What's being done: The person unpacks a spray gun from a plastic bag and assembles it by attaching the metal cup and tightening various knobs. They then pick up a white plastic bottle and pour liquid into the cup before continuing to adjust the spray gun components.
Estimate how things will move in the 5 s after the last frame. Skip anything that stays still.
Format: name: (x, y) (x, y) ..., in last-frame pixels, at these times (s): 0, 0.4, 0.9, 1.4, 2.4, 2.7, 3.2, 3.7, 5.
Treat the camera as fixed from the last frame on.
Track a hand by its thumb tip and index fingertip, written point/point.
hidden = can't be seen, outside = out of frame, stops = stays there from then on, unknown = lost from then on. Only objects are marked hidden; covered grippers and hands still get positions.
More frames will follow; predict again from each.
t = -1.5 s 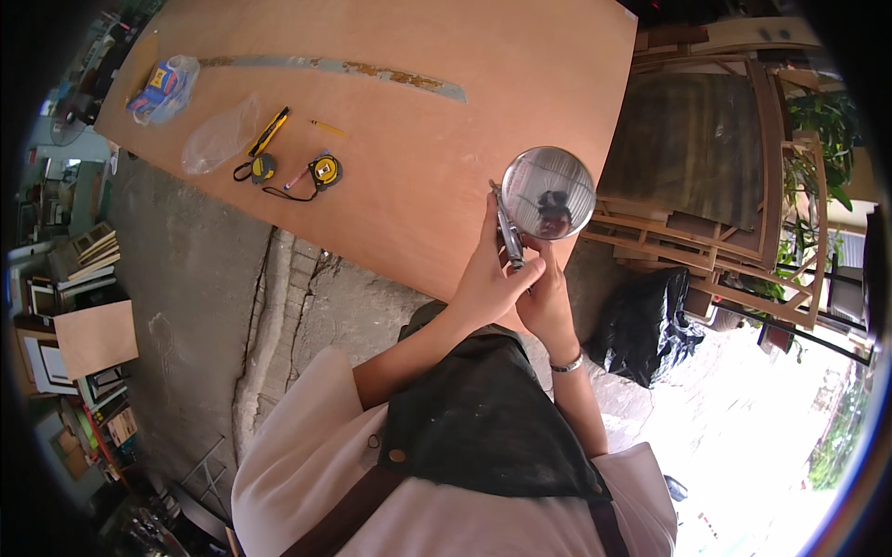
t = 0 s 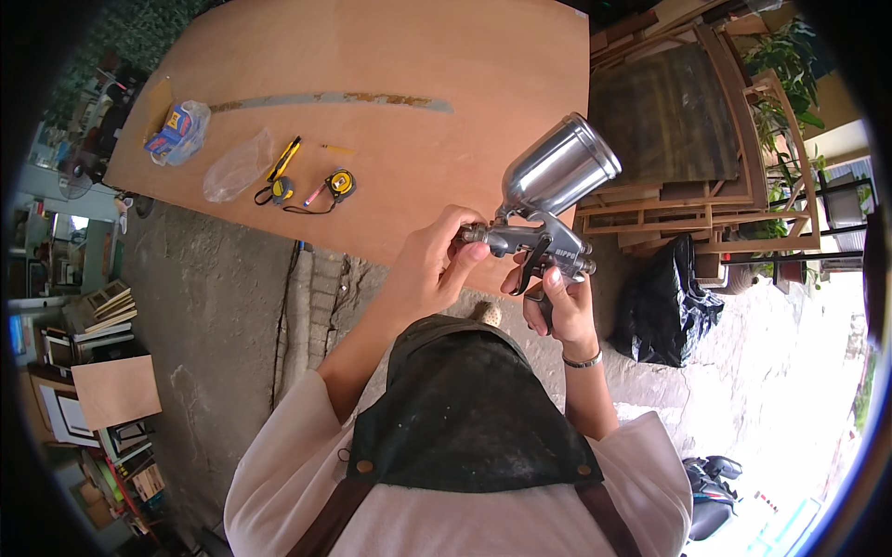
metal spray gun with cup: (546, 223) (550, 236) (565, 264) (581, 268) (589, 273) (585, 270) (601, 249) (588, 229) (476, 193)
left hand: (489, 242)/(479, 229) (488, 246)/(483, 241) (513, 262)/(509, 265) (520, 250)/(503, 272) (537, 290)/(539, 262) (535, 291)/(534, 260) (502, 231)/(514, 241) (488, 232)/(495, 252) (475, 213)/(488, 226)
right hand: (552, 264)/(521, 258) (545, 278)/(523, 269) (557, 301)/(539, 293) (572, 305)/(552, 295) (587, 315)/(561, 296) (582, 310)/(555, 298) (618, 296)/(561, 281) (597, 271)/(547, 275) (510, 246)/(519, 245)

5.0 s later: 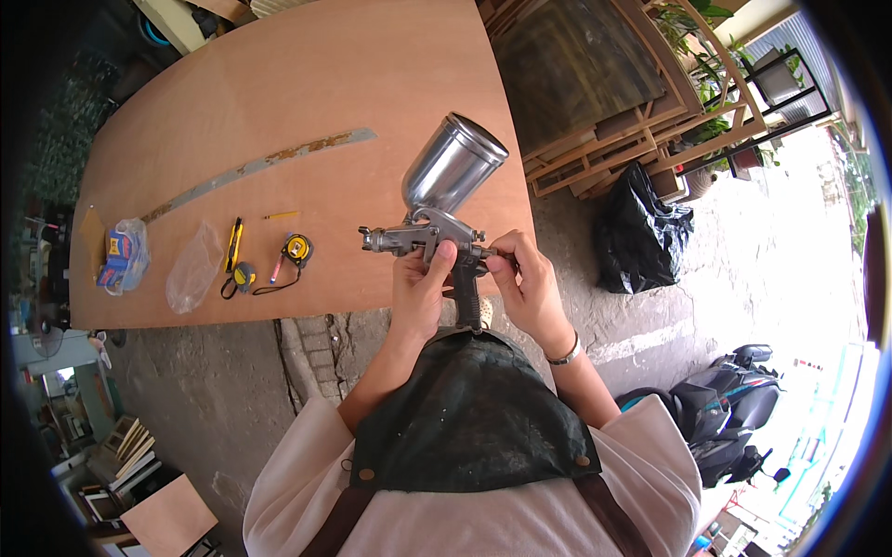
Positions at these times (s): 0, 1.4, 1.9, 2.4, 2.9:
metal spray gun with cup: (439, 220) (469, 225) (478, 227) (461, 237) (473, 241)
left hand: (446, 241)/(461, 246) (473, 244)/(489, 251) (460, 240)/(494, 245) (445, 248)/(477, 252) (464, 252)/(493, 258)
right hand: (490, 258)/(497, 254) (515, 265)/(518, 260) (519, 251)/(515, 273) (505, 253)/(501, 276) (514, 248)/(506, 275)

